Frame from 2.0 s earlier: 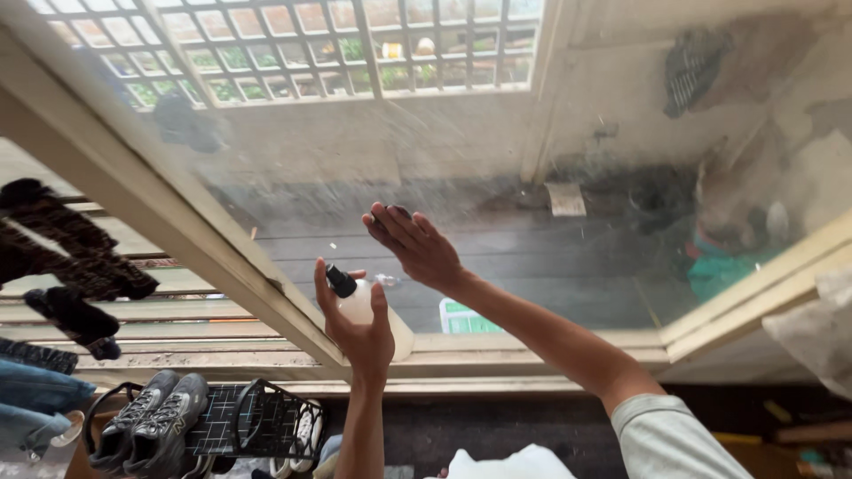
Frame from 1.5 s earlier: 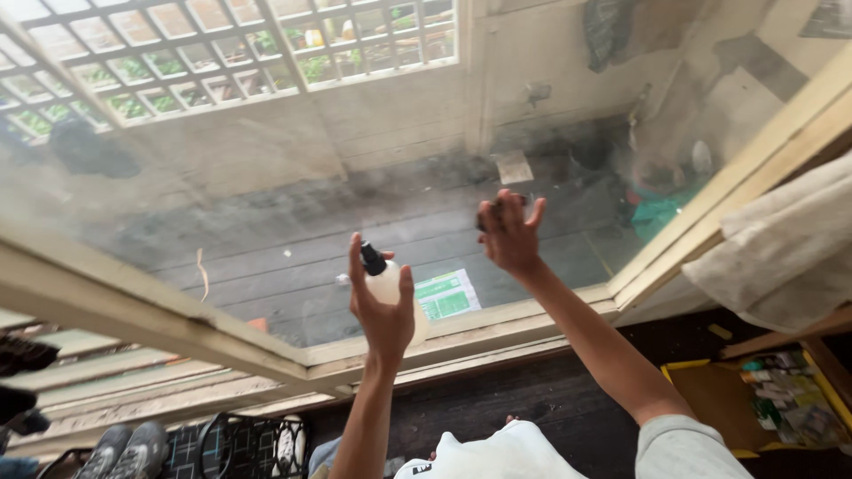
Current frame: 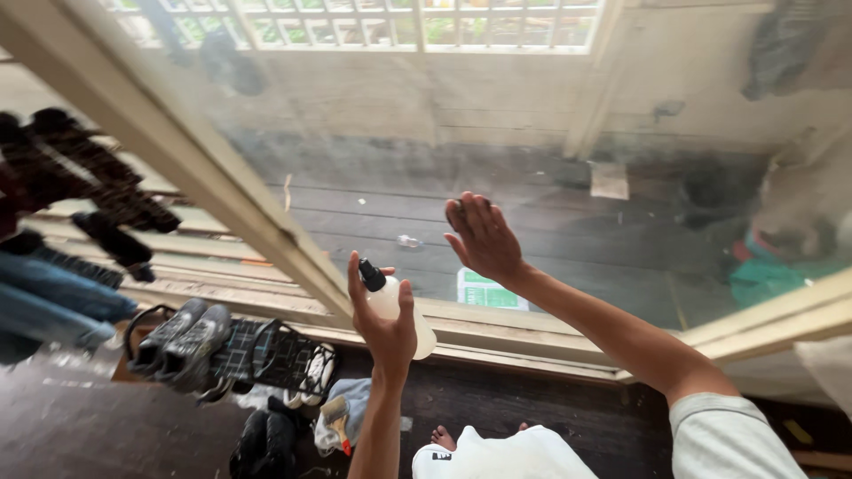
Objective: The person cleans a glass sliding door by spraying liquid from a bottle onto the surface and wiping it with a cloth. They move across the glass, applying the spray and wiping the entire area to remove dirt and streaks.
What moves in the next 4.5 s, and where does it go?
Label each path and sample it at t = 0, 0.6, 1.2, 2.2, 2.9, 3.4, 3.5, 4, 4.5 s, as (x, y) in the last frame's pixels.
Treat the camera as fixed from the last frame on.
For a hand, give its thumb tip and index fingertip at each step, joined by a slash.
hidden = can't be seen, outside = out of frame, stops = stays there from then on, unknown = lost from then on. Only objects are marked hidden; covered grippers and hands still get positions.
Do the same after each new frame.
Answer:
white spray bottle with black nozzle: (395, 307) (357, 325) (407, 298) (559, 297) (509, 289) (445, 290) (430, 296) (379, 316) (404, 302)
small dark cloth: (466, 213) (361, 226) (432, 230) (792, 287) (683, 229) (496, 199) (468, 199) (369, 220) (406, 226)
left hand: (405, 283)/(353, 255) (364, 300)/(310, 275) (421, 277)/(375, 241) (581, 295)/(557, 241) (532, 279)/(502, 231) (465, 277)/(427, 239) (446, 281)/(406, 243) (390, 295)/(342, 268) (416, 282)/(373, 250)
right hand: (447, 237)/(452, 205) (363, 248)/(337, 224) (441, 240)/(413, 227) (766, 284)/(838, 272) (620, 248)/(699, 215) (458, 234)/(486, 187) (434, 231)/(452, 187) (364, 244)/(345, 216) (401, 248)/(386, 221)

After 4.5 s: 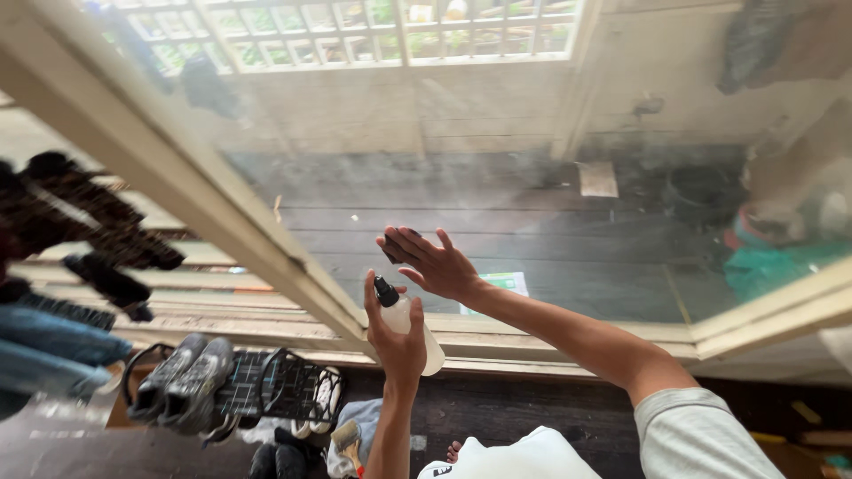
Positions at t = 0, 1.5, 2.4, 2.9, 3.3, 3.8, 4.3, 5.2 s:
white spray bottle with black nozzle: (405, 323) (609, 324) (556, 310) (475, 306) (438, 312) (484, 310) (553, 317) (586, 336)
small dark cloth: (401, 245) (812, 284) (710, 254) (583, 238) (498, 227) (558, 227) (721, 242) (797, 261)
left hand: (415, 302)/(370, 273) (634, 320)/(611, 263) (578, 303)/(551, 250) (494, 291)/(457, 252) (455, 296)/(415, 260) (505, 299)/(470, 255) (576, 310)/(550, 258) (610, 327)/(582, 275)
right hand: (397, 267)/(381, 242) (781, 293)/outside (679, 265)/(738, 237) (559, 259)/(603, 223) (483, 244)/(494, 212) (543, 238)/(563, 209) (698, 248)/(749, 220) (761, 269)/(849, 241)

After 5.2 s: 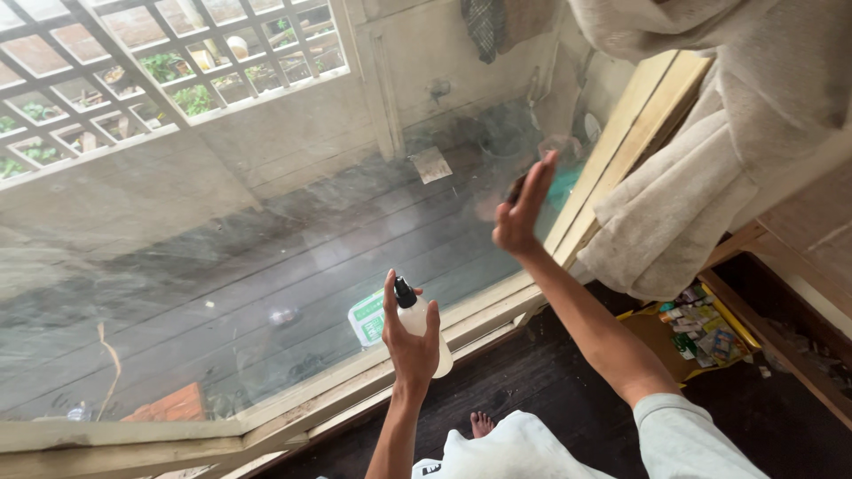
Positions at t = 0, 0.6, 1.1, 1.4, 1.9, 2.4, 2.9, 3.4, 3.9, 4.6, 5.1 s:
white spray bottle with black nozzle: (418, 322) (345, 354) (304, 386) (317, 377) (373, 337) (443, 313) (485, 298) (493, 299) (488, 297) (473, 313) (458, 322)
small dark cloth: (523, 188) (375, 229) (293, 260) (302, 261) (435, 211) (561, 181) (605, 181) (596, 156) (584, 175) (540, 237) (582, 131)
left hand: (434, 303)/(390, 272) (357, 332)/(302, 312) (316, 359)/(256, 347) (328, 352)/(270, 337) (385, 318)/(338, 291) (457, 298)/(421, 261) (501, 285)/(471, 244) (510, 288)/(482, 245) (506, 287)/(479, 243) (490, 303)/(463, 259) (477, 311)/(447, 268)
right hand: (507, 204)/(543, 160) (363, 252)/(378, 208) (286, 278)/(281, 245) (302, 270)/(288, 246) (424, 225)/(436, 194) (552, 187)/(586, 159) (582, 187)/(600, 178) (569, 175)/(611, 144) (542, 204)/(590, 166) (518, 246)/(552, 227) (533, 186)/(585, 129)

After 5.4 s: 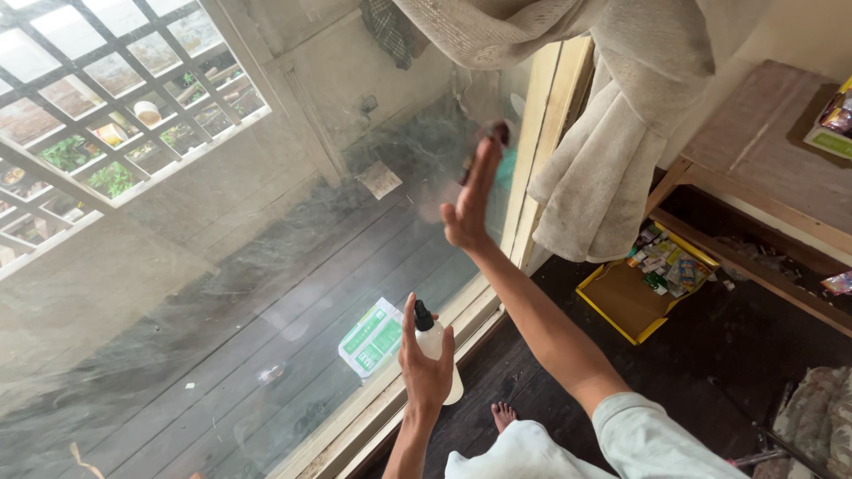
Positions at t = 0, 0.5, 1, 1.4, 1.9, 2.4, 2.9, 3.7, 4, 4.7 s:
white spray bottle with black nozzle: (434, 347) (437, 346) (464, 315) (475, 261) (472, 211) (471, 227) (434, 262) (456, 289) (468, 295) (472, 291)
small dark cloth: (483, 153) (502, 127) (525, 95) (521, 173) (506, 231) (524, 218) (478, 146) (513, 188) (521, 110) (522, 189)
left hand: (447, 331)/(408, 297) (452, 331)/(413, 296) (479, 298)/(441, 260) (491, 251)/(454, 208) (480, 200)/(461, 163) (481, 212)/(462, 172) (449, 247)/(405, 208) (469, 279)/(437, 237) (482, 284)/(452, 241) (486, 280)/(455, 238)
right hand: (449, 204)/(488, 147) (513, 219)/(521, 223) (485, 158)/(532, 83) (497, 193)/(529, 161) (534, 221)/(525, 208) (554, 235)/(540, 191) (459, 183)/(480, 132) (500, 193)/(528, 174) (492, 147)/(532, 98) (514, 194)/(533, 179)

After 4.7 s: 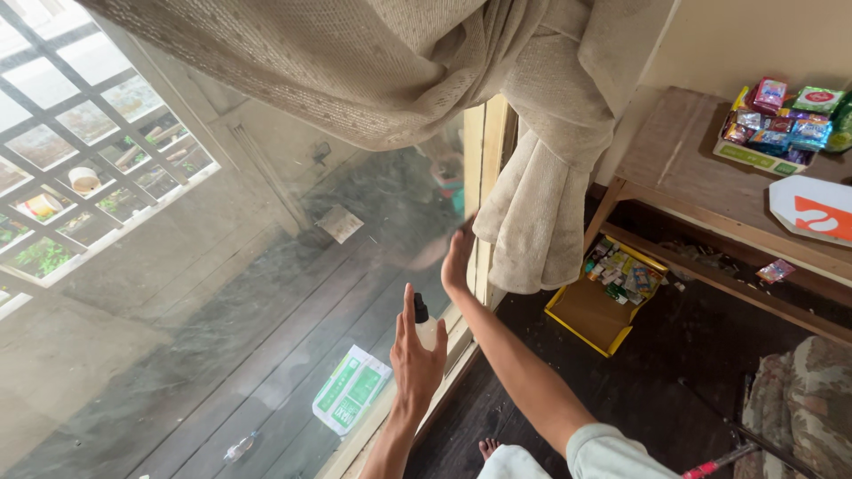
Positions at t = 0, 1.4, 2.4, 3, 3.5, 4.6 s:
white spray bottle with black nozzle: (427, 335) (424, 336) (391, 360) (389, 376) (367, 395) (400, 368)
small dark cloth: (467, 226) (464, 225) (399, 192) (446, 271) (373, 236) (454, 231)
left hand: (440, 322)/(404, 285) (439, 324)/(399, 287) (407, 344)/(362, 310) (404, 360)/(359, 328) (383, 377)/(333, 347) (414, 354)/(371, 321)
right hand: (459, 232)/(476, 215) (454, 233)/(476, 211) (388, 226)/(406, 176) (444, 263)/(460, 255) (362, 270)/(379, 218) (444, 238)/(468, 219)

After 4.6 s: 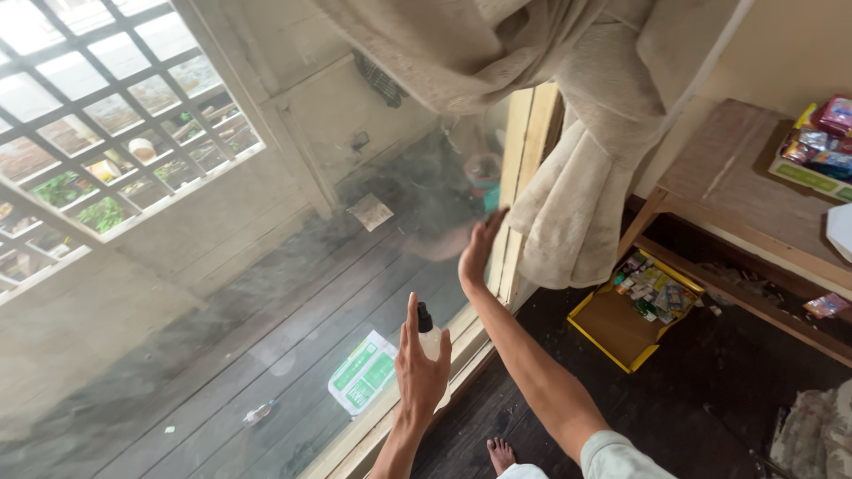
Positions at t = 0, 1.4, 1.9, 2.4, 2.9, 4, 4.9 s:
white spray bottle with black nozzle: (430, 345) (444, 318) (448, 320) (434, 332) (411, 348) (385, 386) (359, 404)
small dark cloth: (491, 220) (485, 187) (485, 204) (478, 255) (450, 170) (432, 218) (421, 300)
left hand: (445, 333)/(406, 296) (460, 308)/(424, 270) (465, 309)/(429, 270) (449, 321)/(412, 283) (426, 333)/(386, 296) (403, 370)/(358, 334) (376, 385)/(327, 354)
right hand: (481, 224)/(505, 209) (471, 205)/(498, 173) (465, 224)/(492, 189) (464, 262)/(488, 245) (427, 223)/(462, 160) (406, 258)/(447, 206) (391, 335)/(429, 290)

